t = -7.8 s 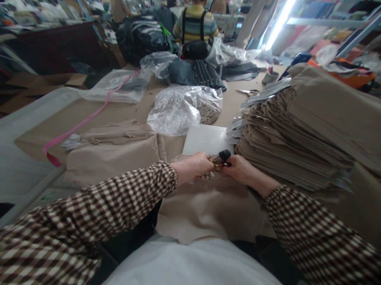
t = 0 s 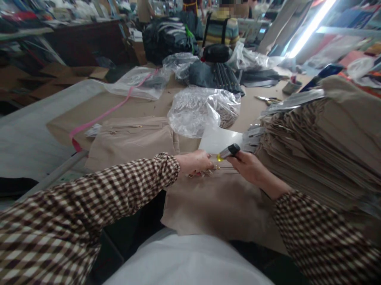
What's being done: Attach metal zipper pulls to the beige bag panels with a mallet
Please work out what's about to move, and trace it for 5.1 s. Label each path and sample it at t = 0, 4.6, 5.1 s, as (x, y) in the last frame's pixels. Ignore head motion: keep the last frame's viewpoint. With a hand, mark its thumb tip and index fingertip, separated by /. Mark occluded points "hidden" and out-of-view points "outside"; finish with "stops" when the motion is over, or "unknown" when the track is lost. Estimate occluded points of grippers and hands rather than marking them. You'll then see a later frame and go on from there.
bunch of metal zipper pulls: (202, 171) hidden (165, 162)
beige zippered bag panel: (220, 202) (121, 147) (121, 147)

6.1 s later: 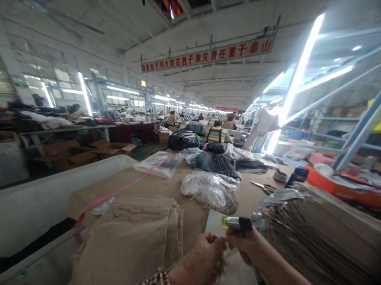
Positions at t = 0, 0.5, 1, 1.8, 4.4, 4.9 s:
mallet with yellow and black head: (244, 236) (237, 229) (226, 236) (231, 232) hidden (336, 215)
bunch of metal zipper pulls: (219, 261) (218, 243) (208, 259) (200, 266) hidden (180, 263)
beige zippered bag panel: (235, 273) (235, 273) outside outside (129, 232) (129, 232)
beige zippered bag panel: (339, 218) (339, 218) (339, 218) (339, 218) hidden (245, 248)
left hand: (228, 236)/(223, 248) (231, 236)/(224, 239) (228, 251)/(221, 251) (220, 256)/(215, 255) unknown
right hand: (225, 238)/(224, 237) (226, 235)/(227, 234) (224, 249)/(225, 250) (227, 236)/(231, 240) unknown

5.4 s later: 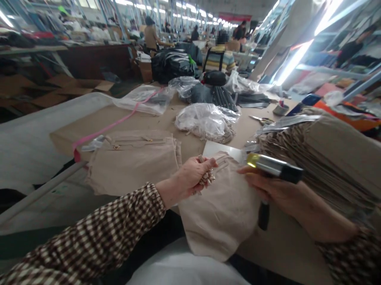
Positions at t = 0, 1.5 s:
mallet with yellow and black head: (268, 184) (212, 162)
bunch of metal zipper pulls: (207, 177) (196, 176)
left hand: (220, 158)/(216, 166) (216, 170)/(211, 171)
right hand: (246, 173)/(243, 174) (215, 168)/(218, 169)

